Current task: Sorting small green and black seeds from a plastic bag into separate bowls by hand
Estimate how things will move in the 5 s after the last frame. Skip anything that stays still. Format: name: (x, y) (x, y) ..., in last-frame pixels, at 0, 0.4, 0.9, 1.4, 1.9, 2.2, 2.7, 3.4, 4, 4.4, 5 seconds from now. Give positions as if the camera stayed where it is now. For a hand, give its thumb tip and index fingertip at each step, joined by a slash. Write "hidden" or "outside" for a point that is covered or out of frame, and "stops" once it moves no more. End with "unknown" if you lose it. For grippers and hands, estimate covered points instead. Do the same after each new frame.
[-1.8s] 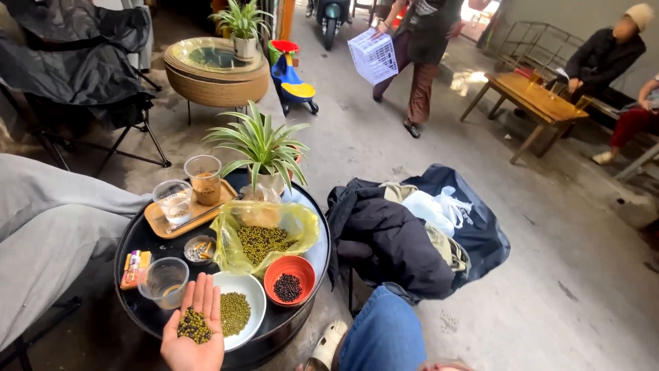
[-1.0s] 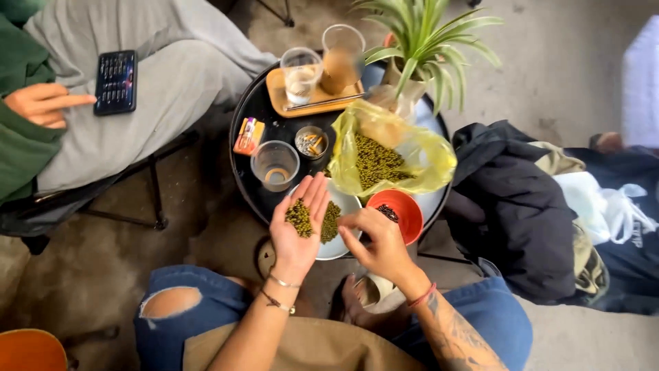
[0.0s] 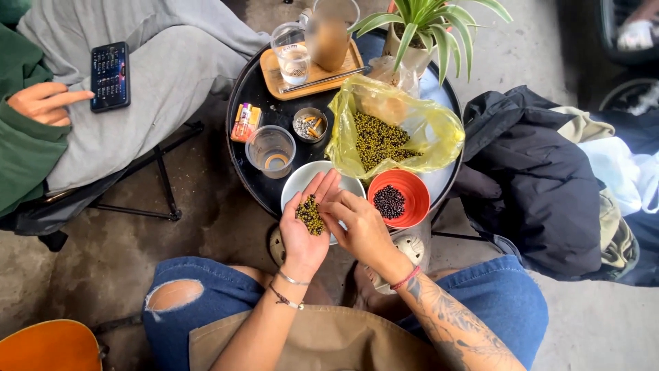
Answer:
handful of mixed green and black seeds: (310, 214) (305, 213) (303, 212) (305, 213) (303, 211) (302, 211) (299, 209) (282, 206) stops
left hand: (300, 193)/(322, 173) (295, 191)/(316, 170) (293, 190)/(314, 168) (294, 190)/(315, 170) (292, 191)/(313, 170) (291, 190)/(312, 169) (289, 189)/(307, 167) (269, 185)/(287, 161) (271, 185)/(291, 161) stops
right hand: (322, 215)/(321, 211) (372, 194)/(373, 188) (346, 220)/(348, 216) (321, 233)/(322, 225) (316, 226)/(313, 221) (318, 224)/(316, 225) (341, 213)/(338, 211) (415, 192)/(408, 185) (348, 214)/(344, 209) (345, 223)/(341, 209) (374, 211)/(365, 195)

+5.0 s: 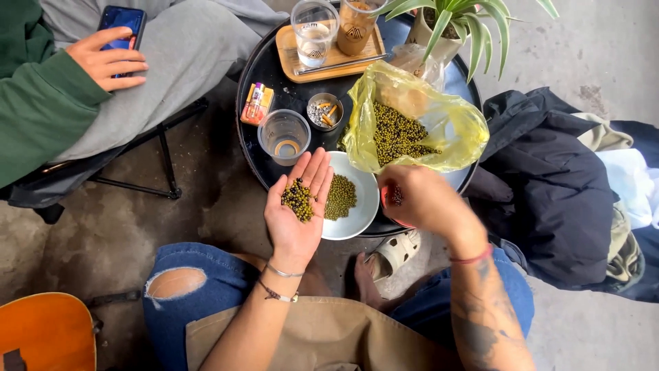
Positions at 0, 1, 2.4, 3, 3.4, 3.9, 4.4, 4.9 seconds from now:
right hand: (388, 207)/(380, 189) (330, 230)/(328, 230) (326, 222)/(324, 219) (350, 203)/(353, 203) (398, 202)/(397, 196) (331, 224)/(326, 219) (335, 222)/(334, 223) (333, 222)/(333, 226)

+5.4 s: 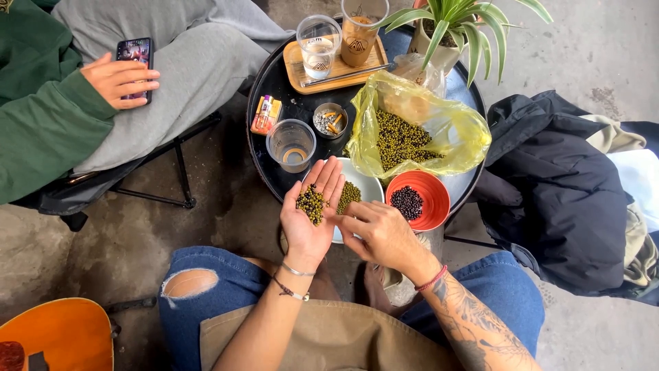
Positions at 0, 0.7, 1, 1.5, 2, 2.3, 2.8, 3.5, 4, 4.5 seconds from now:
right hand: (340, 225)/(344, 231) (338, 229)/(342, 234) (344, 225)/(349, 232) (342, 220)/(342, 224) (338, 222)/(349, 225) (342, 223)/(354, 224) (383, 208)/(391, 201) (348, 224)/(349, 232) stops

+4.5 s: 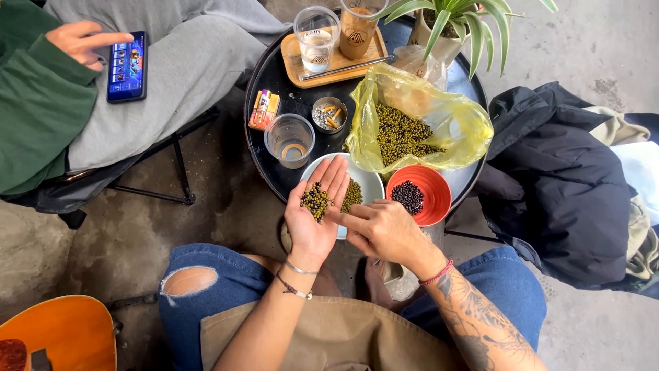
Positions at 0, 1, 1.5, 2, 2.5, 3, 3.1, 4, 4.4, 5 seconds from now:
right hand: (347, 221)/(351, 231) (347, 221)/(355, 231) (343, 223)/(353, 233) (345, 222)/(356, 232) (338, 224)/(352, 230) (337, 219)/(335, 218) (337, 220)/(338, 221) (337, 220)/(340, 222) (334, 220)/(333, 217) (345, 218)/(357, 217)

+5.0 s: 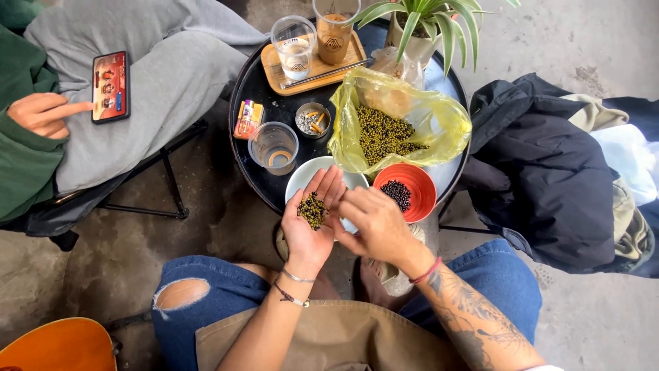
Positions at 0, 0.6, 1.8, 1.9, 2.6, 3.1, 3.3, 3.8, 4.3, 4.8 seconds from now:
left hand: (301, 189)/(323, 169) (294, 186)/(314, 165) (293, 183)/(312, 161) (296, 184)/(316, 163) (294, 183)/(314, 162) (295, 184)/(315, 163) (293, 183)/(314, 162) (296, 184)/(316, 162) (306, 188)/(329, 169) (311, 191)/(336, 173)
right hand: (331, 220)/(343, 218) (338, 240)/(329, 226) (340, 232)/(335, 221) (337, 234)/(327, 223) (343, 230)/(327, 218) (337, 234)/(326, 226) (340, 231)/(327, 222) (337, 229)/(336, 223) (337, 220)/(336, 216) (334, 224)/(345, 224)

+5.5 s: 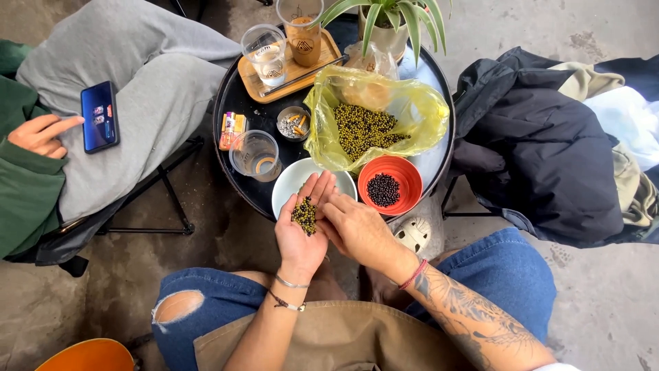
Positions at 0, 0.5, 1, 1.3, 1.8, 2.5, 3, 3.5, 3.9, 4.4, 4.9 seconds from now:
handful of mixed green and black seeds: (305, 215) (305, 216) (303, 216) (292, 212) (301, 215) (302, 216) (294, 212) (299, 215) (300, 215) (300, 215) (293, 214)
left hand: (295, 195)/(315, 174) (296, 196)/(318, 174) (292, 198)/(309, 176) (280, 192)/(297, 169) (289, 195)/(309, 173) (291, 196)/(311, 175) (281, 194)/(298, 172) (286, 195)/(306, 174) (288, 196)/(308, 175) (288, 196)/(306, 174) (281, 195)/(298, 172)
right hand: (321, 226)/(329, 222) (319, 226)/(326, 221) (322, 224)/(328, 218) (333, 200)/(332, 197) (318, 216)/(319, 213) (322, 217)/(329, 216) (360, 195)/(360, 189) (317, 217)/(314, 213) (317, 216)/(315, 214) (316, 216)/(326, 214) (340, 193)/(340, 191)

